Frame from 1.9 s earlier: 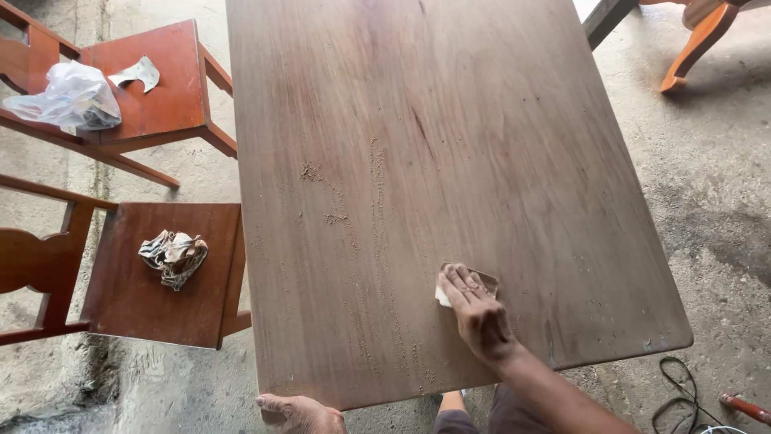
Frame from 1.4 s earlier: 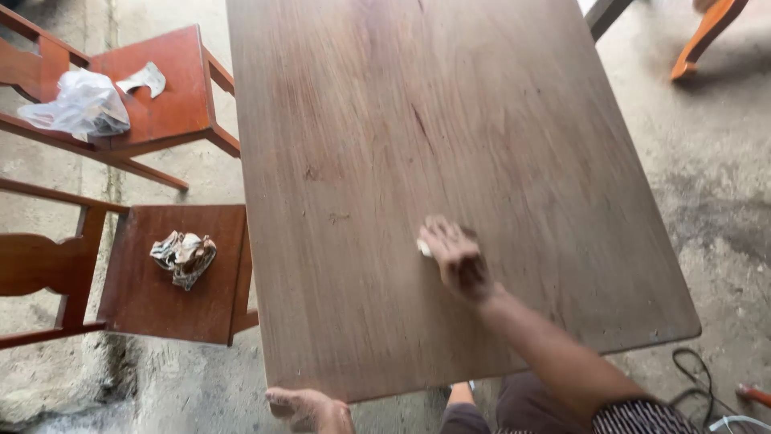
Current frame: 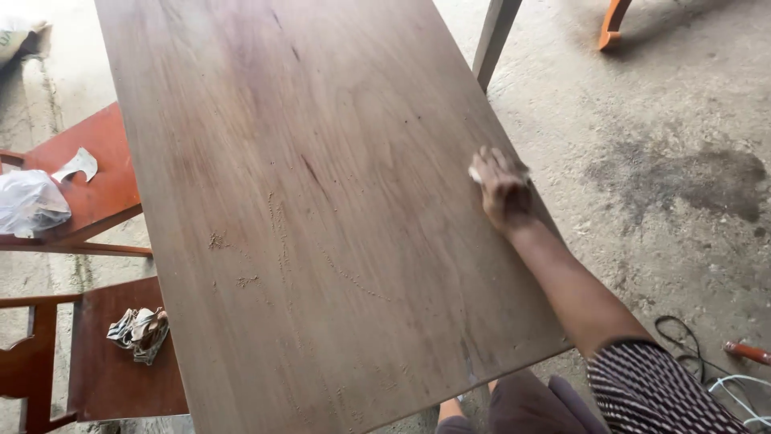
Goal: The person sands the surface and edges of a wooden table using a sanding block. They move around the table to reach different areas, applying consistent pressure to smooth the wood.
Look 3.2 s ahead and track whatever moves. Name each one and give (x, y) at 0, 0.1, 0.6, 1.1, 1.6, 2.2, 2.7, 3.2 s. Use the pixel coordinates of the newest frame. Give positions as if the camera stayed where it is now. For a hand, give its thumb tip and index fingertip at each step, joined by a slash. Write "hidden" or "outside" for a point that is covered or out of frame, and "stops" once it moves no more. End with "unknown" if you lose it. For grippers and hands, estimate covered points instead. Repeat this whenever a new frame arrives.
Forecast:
folded sandpaper pad: (499, 171) (494, 162) (505, 161) (472, 163) (439, 174) (419, 161) (361, 196) (312, 237)
right hand: (482, 166)/(478, 152) (486, 170)/(481, 155) (491, 160)/(485, 151) (464, 163)/(455, 156) (428, 171)/(423, 159) (414, 167)/(405, 156) (353, 200)/(346, 194) (308, 243)/(291, 237)

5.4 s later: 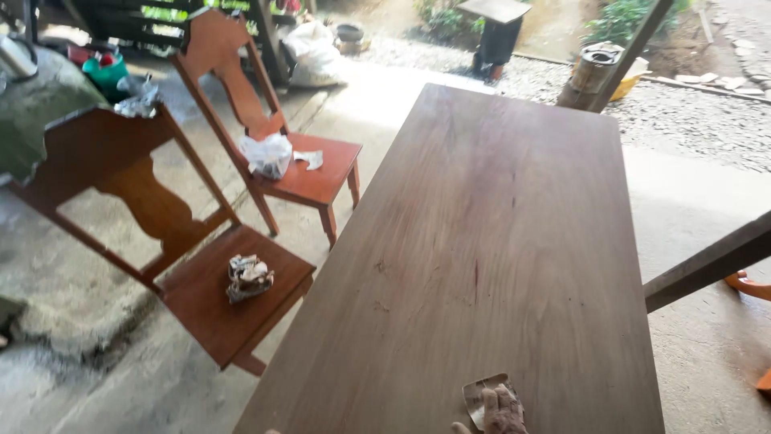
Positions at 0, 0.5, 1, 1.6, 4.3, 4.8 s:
folded sandpaper pad: (490, 399) (496, 400) (525, 401) (460, 368) (473, 326) (469, 308)
right hand: (481, 413)/(487, 385) (477, 417)/(495, 383) (495, 399)/(510, 384) (451, 369)/(451, 356) (465, 322)/(466, 306) (460, 305)/(461, 293)

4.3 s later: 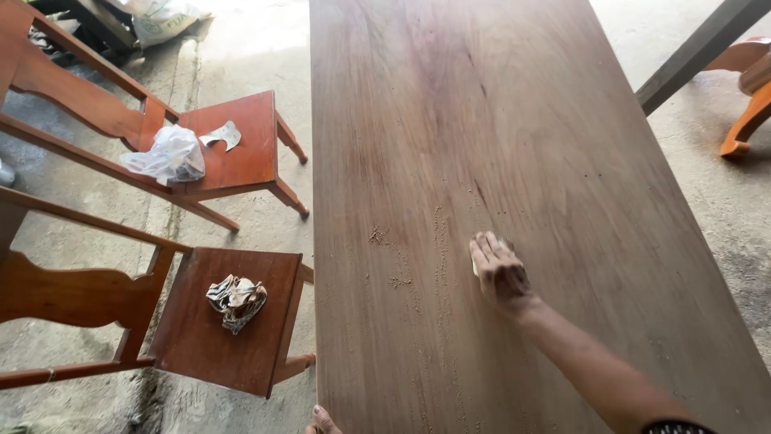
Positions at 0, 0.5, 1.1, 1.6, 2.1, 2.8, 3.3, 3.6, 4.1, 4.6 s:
folded sandpaper pad: (490, 253) (478, 236) (467, 200) (460, 204) (457, 227) (448, 253) (451, 225) (459, 235) (451, 209) (446, 203)
right hand: (480, 252)/(474, 235) (467, 237)/(462, 223) (451, 205)/(452, 196) (453, 213)/(453, 211) (460, 245)/(457, 247) (444, 261)/(436, 252) (437, 228)/(437, 214) (450, 241)/(446, 228) (438, 214)/(438, 207) (431, 208)/(436, 207)

